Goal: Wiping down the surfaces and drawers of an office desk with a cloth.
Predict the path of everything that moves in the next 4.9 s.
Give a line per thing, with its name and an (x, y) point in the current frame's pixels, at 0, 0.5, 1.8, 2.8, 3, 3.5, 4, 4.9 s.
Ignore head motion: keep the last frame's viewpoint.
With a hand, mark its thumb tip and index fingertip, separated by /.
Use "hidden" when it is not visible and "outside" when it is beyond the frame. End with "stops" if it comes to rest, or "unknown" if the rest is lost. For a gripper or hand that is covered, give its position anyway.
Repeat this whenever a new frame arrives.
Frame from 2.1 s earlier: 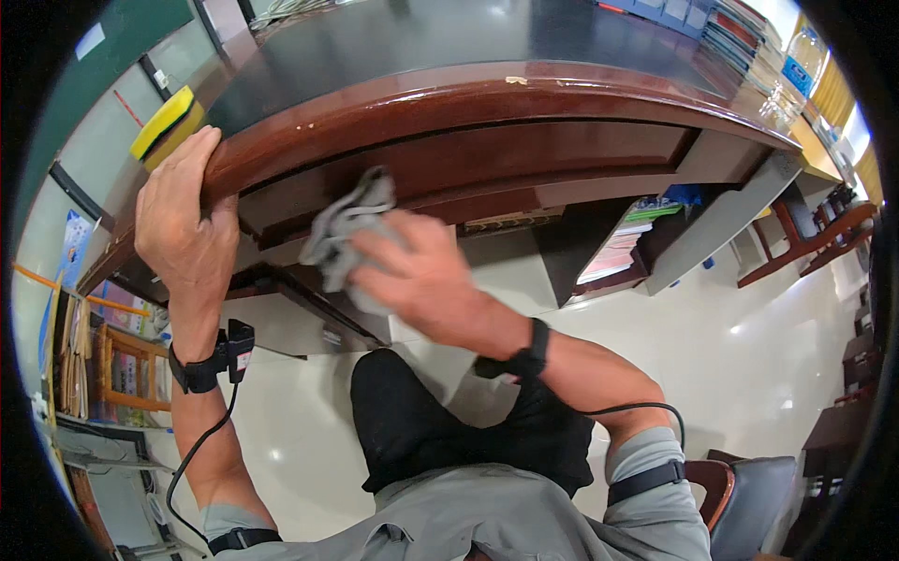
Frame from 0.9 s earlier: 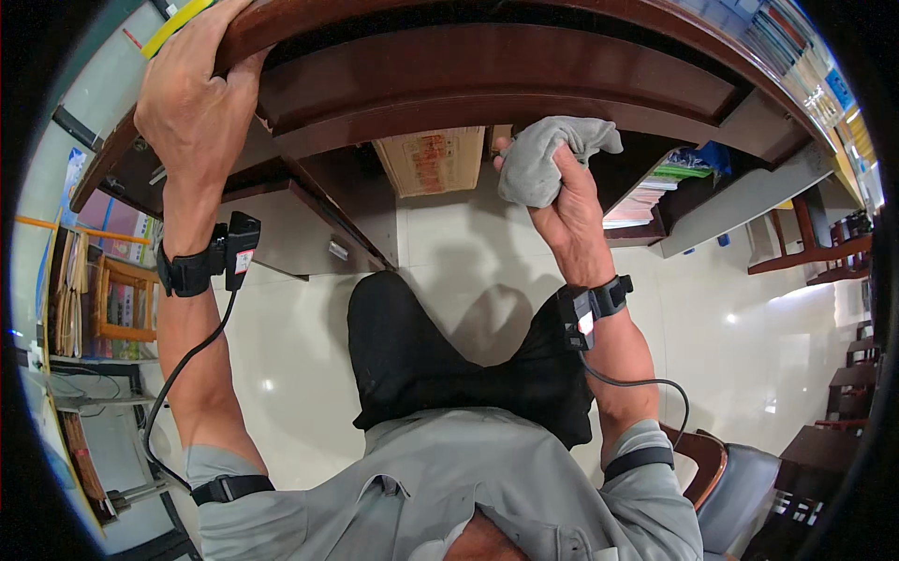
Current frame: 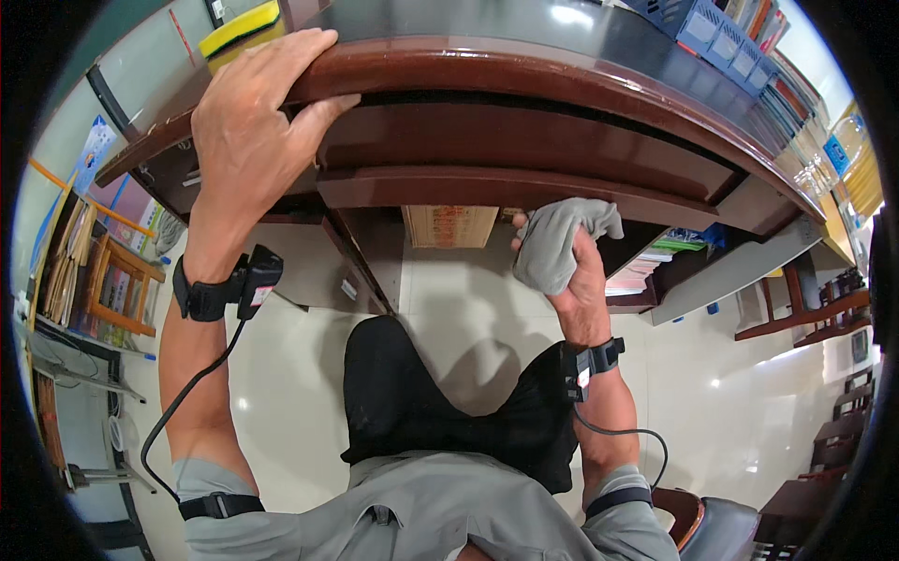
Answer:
gray cleaning cloth: (559, 238) (570, 306) (676, 239) (542, 218) (662, 228) (488, 267) (655, 229) (608, 346)
brown wooden sliding keyboard tray: (508, 188) (529, 224) (504, 264) stops
left hand: (330, 86)/(331, 28) (329, 104)/(338, 33) (264, 115)/(278, 61) (270, 108)/(282, 58) (257, 112)/(271, 61) (242, 117)/(257, 67) (251, 111)/(263, 70) (259, 103)/(264, 58)
right hand: (572, 215)/(546, 203) (585, 299)/(550, 267) (683, 283)/(702, 212) (577, 239)/(557, 201) (678, 250)/(669, 215) (528, 311)/(495, 279) (672, 266)/(671, 222) (643, 387)/(626, 348)

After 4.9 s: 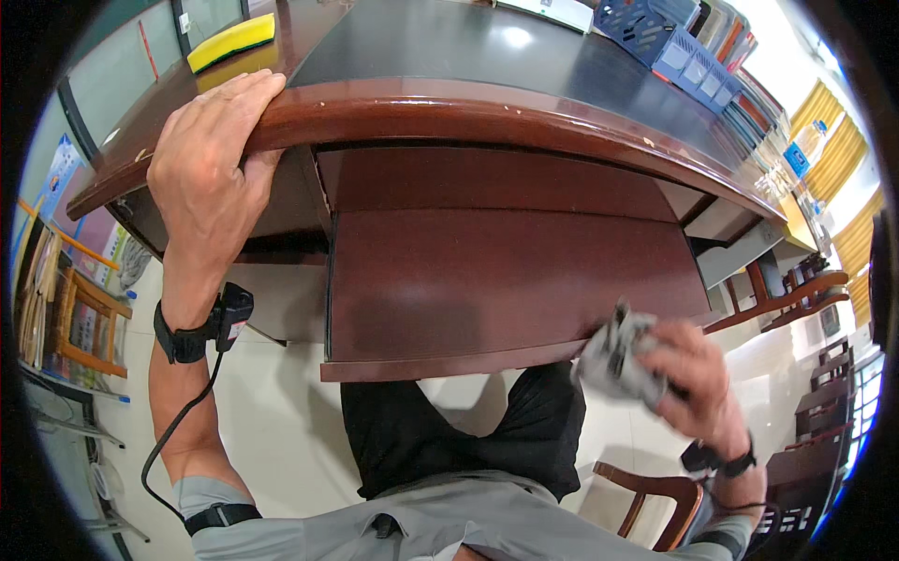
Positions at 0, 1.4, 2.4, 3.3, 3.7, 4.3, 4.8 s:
gray cleaning cloth: (618, 358) (533, 353) (493, 233) (544, 302) (781, 200) (641, 233) (375, 187)
brown wooden sliding keyboard tray: (513, 288) (527, 272) (542, 222) (522, 223) stops
left hand: (265, 121)/(281, 69) (238, 126)/(262, 68) (237, 123)/(256, 70) (268, 116)/(287, 61) (248, 134)/(268, 74) (236, 135)/(249, 73) (222, 116)/(231, 93)
right hand: (652, 389)/(636, 357) (557, 371)/(558, 325) (521, 251)/(524, 212) (565, 303)/(566, 271) (782, 204)/(801, 178) (661, 222)/(670, 193) (384, 178)/(380, 147)

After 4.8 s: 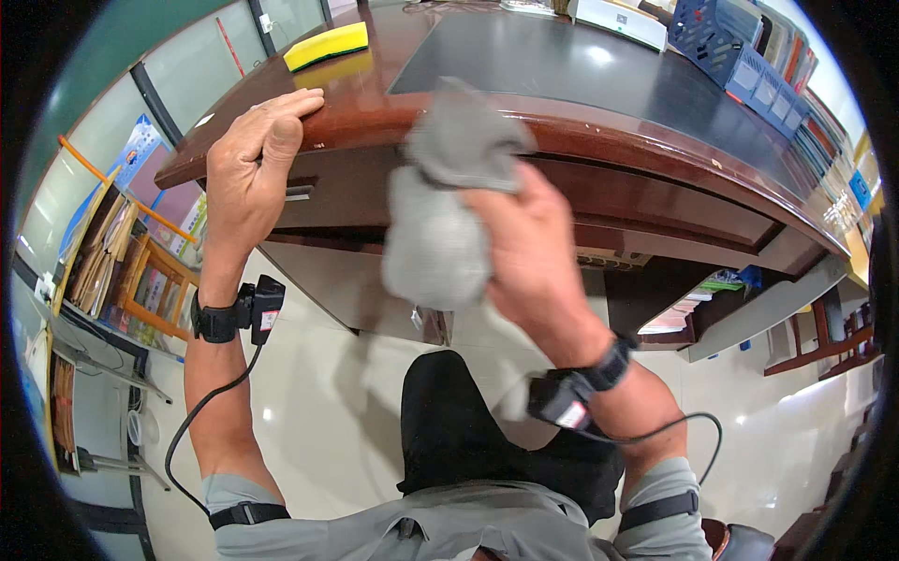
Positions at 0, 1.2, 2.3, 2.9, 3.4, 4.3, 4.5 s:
gray cleaning cloth: (449, 192) (825, 266) (800, 191) (798, 185) (799, 234) (742, 230) (714, 218)
left hand: (304, 117)/(313, 96) (290, 133)/(300, 83) (312, 130)/(335, 78) (305, 137)/(334, 78) (339, 162)/(355, 133) (330, 521)/(320, 490) outside
right hand: (458, 184)/(455, 155) (836, 268)/(834, 259) (813, 212)/(818, 188) (810, 202)/(809, 184) (802, 253)/(806, 239) (751, 257)/(751, 223) (715, 234)/(712, 215)

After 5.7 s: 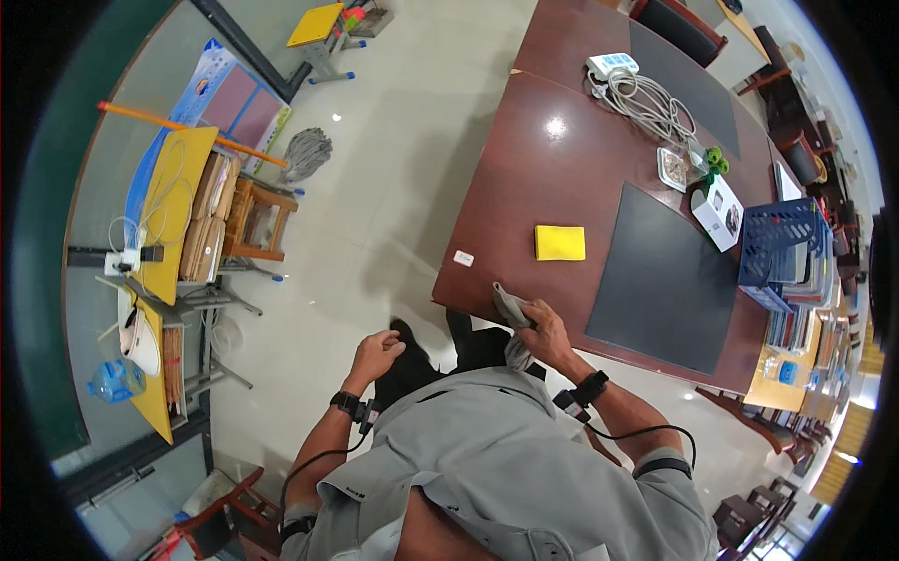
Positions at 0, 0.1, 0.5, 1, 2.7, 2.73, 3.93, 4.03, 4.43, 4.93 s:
gray cleaning cloth: (513, 317) (498, 304) (483, 254) (491, 257) (522, 81) (519, 83) (428, 147) (428, 147) (455, 110) (464, 108)
left hand: (401, 343)/(395, 331) (400, 336)/(394, 324) (340, 307)/(339, 298) (305, 287)/(306, 282) (405, 45)/(410, 47) (413, 44)/(419, 46) (404, 129)/(446, 160) (410, 129)/(447, 160) (450, 97)/(456, 127) (458, 91)/(463, 119)
right hand: (520, 322)/(515, 305) (505, 308)/(501, 289) (465, 285)/(480, 253) (473, 274)/(499, 253) (510, 81)/(521, 76) (508, 83)/(520, 78) (426, 154)/(441, 163) (429, 149)/(442, 160) (454, 109)/(460, 138) (458, 93)/(466, 133)

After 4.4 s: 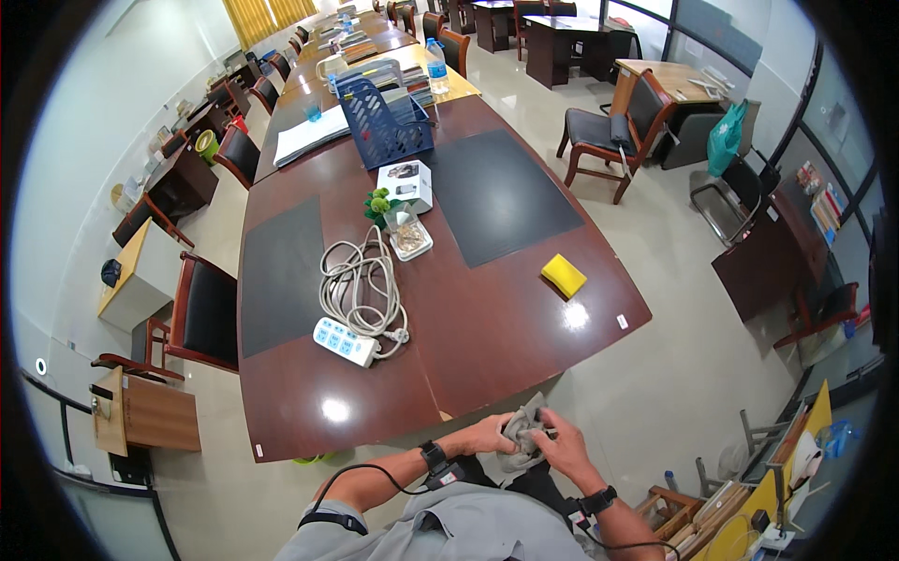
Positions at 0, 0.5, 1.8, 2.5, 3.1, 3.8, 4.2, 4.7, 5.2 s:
gray cleaning cloth: (523, 433) (516, 428) (463, 410) (540, 371) (569, 355) (561, 364) (488, 395) (549, 371) (590, 343)
left hand: (516, 447)/(530, 423) (509, 444)/(522, 423) (482, 398)/(490, 363) (536, 380)/(542, 343) (524, 377)/(532, 343) (512, 386)/(521, 348) (507, 384)/(512, 342) (515, 384)/(527, 347) (494, 386)/(503, 344)
right hand: (531, 430)/(543, 409) (517, 439)/(529, 412) (457, 415)/(479, 401) (540, 375)/(552, 368) (555, 365)/(585, 355) (559, 366)/(573, 363) (490, 396)/(495, 392) (545, 375)/(559, 371) (583, 351)/(602, 347)

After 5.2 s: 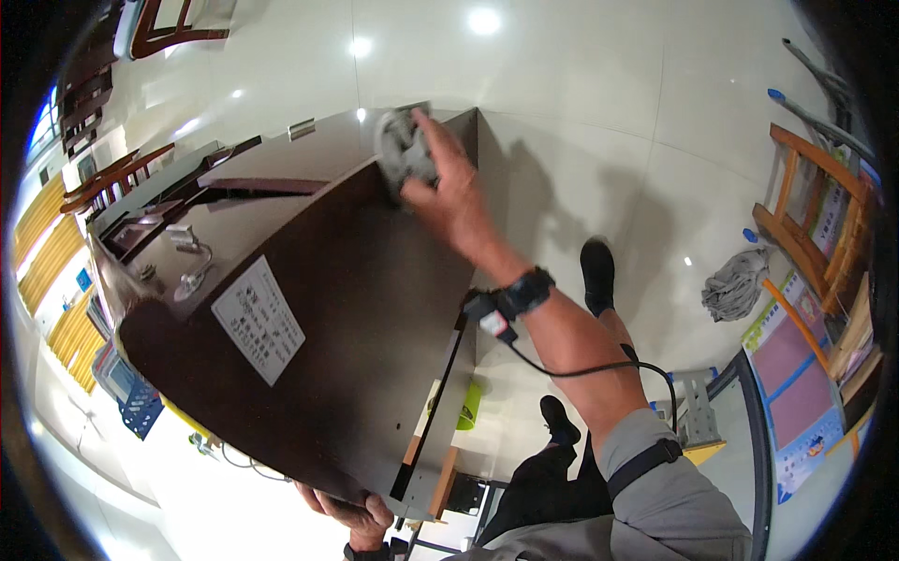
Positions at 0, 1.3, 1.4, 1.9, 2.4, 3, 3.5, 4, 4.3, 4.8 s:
gray cleaning cloth: (403, 149) (419, 262) (453, 294) (352, 379) (388, 369) (457, 275) (442, 308) (461, 216) (459, 138) (460, 305)
left hand: (370, 495)/(312, 481) (365, 481)/(301, 460) (369, 481)/(304, 459) (364, 475)/(297, 456) (360, 478)/(295, 460) (340, 503)/(274, 489) (354, 495)/(287, 484) unknown
right hand: (416, 177)/(432, 111) (423, 274)/(443, 230) (445, 294)/(458, 261) (376, 400)/(377, 348) (397, 391)/(404, 343) (445, 270)/(446, 257) (444, 314)/(452, 282) (473, 204)/(475, 201) (454, 152)/(467, 121) (452, 289)/(460, 274)

